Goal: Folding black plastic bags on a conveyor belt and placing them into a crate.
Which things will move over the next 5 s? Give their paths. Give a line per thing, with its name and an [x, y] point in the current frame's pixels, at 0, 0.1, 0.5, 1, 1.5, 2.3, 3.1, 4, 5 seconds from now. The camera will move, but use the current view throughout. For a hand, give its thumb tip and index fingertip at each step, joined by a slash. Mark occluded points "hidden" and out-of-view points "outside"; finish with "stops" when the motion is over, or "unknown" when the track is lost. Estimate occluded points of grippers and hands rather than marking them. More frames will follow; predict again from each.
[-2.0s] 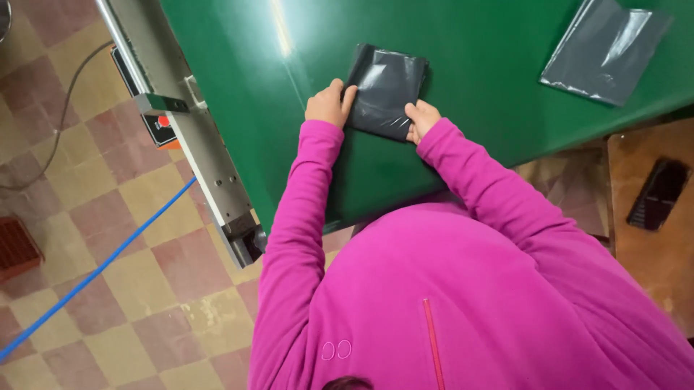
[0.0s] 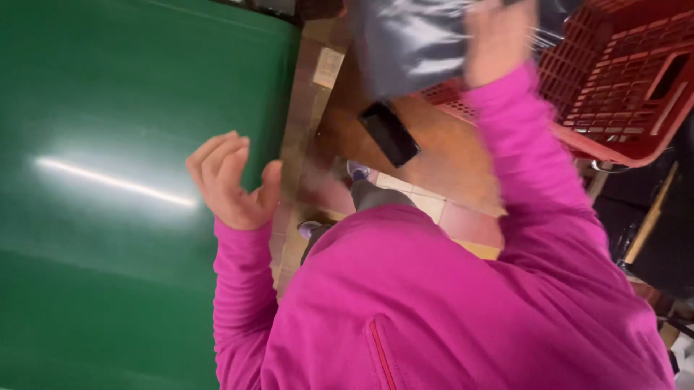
black plastic bag: [434, 38] [463, 35] [535, 28] hidden hidden hidden hidden hidden hidden
black plastic bag: [434, 38] [484, 28] [553, 14] hidden hidden hidden hidden hidden hidden
black plastic bag: hidden hidden hidden [60, 172] [179, 153] [149, 184] [110, 197] [141, 201] [131, 196]
left hand: [272, 152]/[245, 145] [277, 149]/[254, 138] [279, 146]/[268, 140] [266, 194]/[215, 188] [252, 207]/[241, 199] [93, 239]/[92, 244] [125, 189]/[110, 178] [212, 237]/[201, 239] [165, 195]/[155, 201]

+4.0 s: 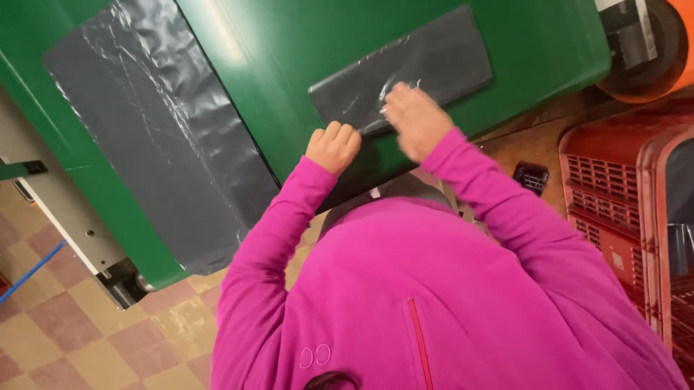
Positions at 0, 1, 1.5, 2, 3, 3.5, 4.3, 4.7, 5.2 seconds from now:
black plastic bag: [401, 74] [391, 61] [396, 86] [387, 124] stops
black plastic bag: [161, 135] [161, 135] [161, 135] [210, 185] [199, 146] [177, 152] [183, 180] [180, 200] [208, 186]
left hand: [358, 142]/[354, 134] [365, 76]/[349, 71] [319, 196]/[285, 170] [239, 251]/[233, 237] [141, 136]/[141, 135] [164, 145]/[148, 139] [183, 216]/[157, 201] [212, 242]/[205, 238] [192, 177]/[188, 180]
right hand: [404, 131]/[394, 110] [372, 101]/[366, 79] [374, 111]/[373, 61] [329, 230]/[299, 219] [215, 79]/[220, 74] [205, 90]/[198, 72] [259, 167]/[250, 166] [229, 229]/[203, 221] [258, 178]/[251, 178]

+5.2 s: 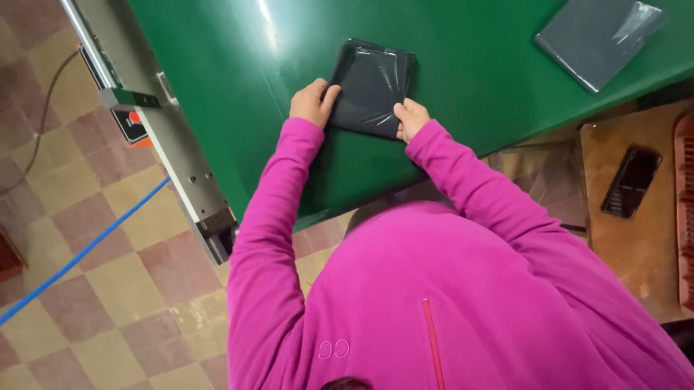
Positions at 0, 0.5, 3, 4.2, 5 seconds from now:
black plastic bag: [371, 90] [475, 68] outside hidden hidden
left hand: [338, 87]/[329, 92] [438, 54]/[429, 45] outside outside outside
right hand: [396, 104]/[389, 104] [476, 85]/[482, 78] outside outside outside

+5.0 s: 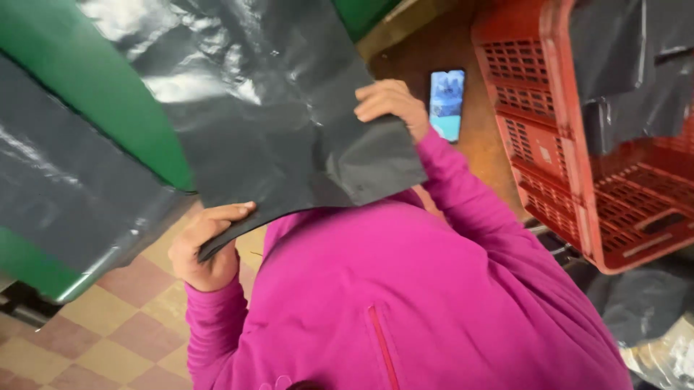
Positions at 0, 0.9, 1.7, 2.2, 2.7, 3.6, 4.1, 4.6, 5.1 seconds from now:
black plastic bag: [271, 103] outside [147, 45] [149, 63] [175, 81] [144, 102] [114, 217] stops
black plastic bag: [71, 173] [71, 173] [71, 173] [71, 173] [71, 173] [71, 173] [71, 173] [59, 255] [75, 176]
left hand: [228, 219]/[219, 224] [154, 12]/[141, 14] [127, 96]/[174, 66] [228, 61]/[181, 23] [222, 135]/[196, 107] [158, 89]/[153, 97] [144, 273]/[153, 272] [127, 329]/[130, 331] [13, 209]/[3, 205]
right hand: [373, 127]/[368, 109] outside [280, 35]/[271, 34] [248, 81]/[238, 44] [260, 81]/[242, 20] [235, 62]/[226, 63] [263, 204]/[259, 199] [257, 209]/[270, 197] [81, 77]/[95, 96]

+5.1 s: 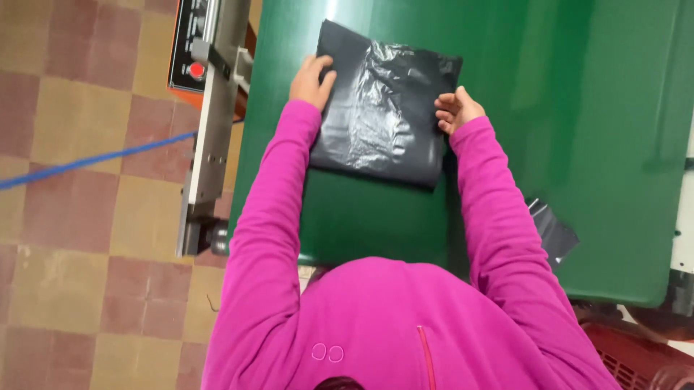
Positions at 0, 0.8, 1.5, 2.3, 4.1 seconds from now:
black plastic bag: [551, 231] [551, 231] [551, 231] [551, 231] outside
black plastic bag: [382, 108] [364, 105] [373, 140] [367, 137] [657, 347]
left hand: [331, 72]/[330, 61] [346, 86]/[341, 62] [314, 160]/[307, 130] [331, 114]/[335, 140] [604, 314]/[637, 317]
right hand: [462, 84]/[446, 95] [413, 69]/[426, 49] [410, 173]/[408, 171] [368, 176]/[364, 166] [636, 353]/outside

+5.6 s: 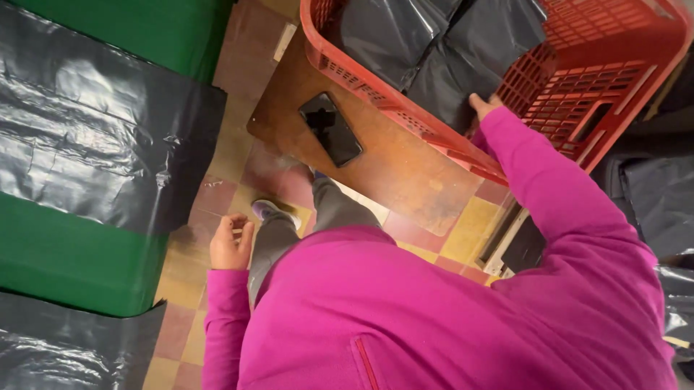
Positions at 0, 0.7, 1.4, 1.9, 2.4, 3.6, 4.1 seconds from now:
black plastic bag: [455, 87] [437, 68] hidden hidden hidden hidden hidden
black plastic bag: [455, 87] [437, 68] hidden hidden hidden hidden hidden
black plastic bag: [98, 125] [98, 125] [108, 218] [33, 209] [26, 147] [25, 194] [60, 207]
left hand: [252, 224]/[243, 219] [212, 264]/[199, 264] [194, 267]/[202, 263] [56, 355]/[68, 364] outside [9, 283]/[1, 282] [108, 244]/[105, 247]
right hand: [474, 93]/[486, 89] [408, 110]/[407, 81] [238, 173]/[232, 159] [171, 128]/[158, 115] outside [53, 140]/[33, 149] [129, 223]/[96, 235]

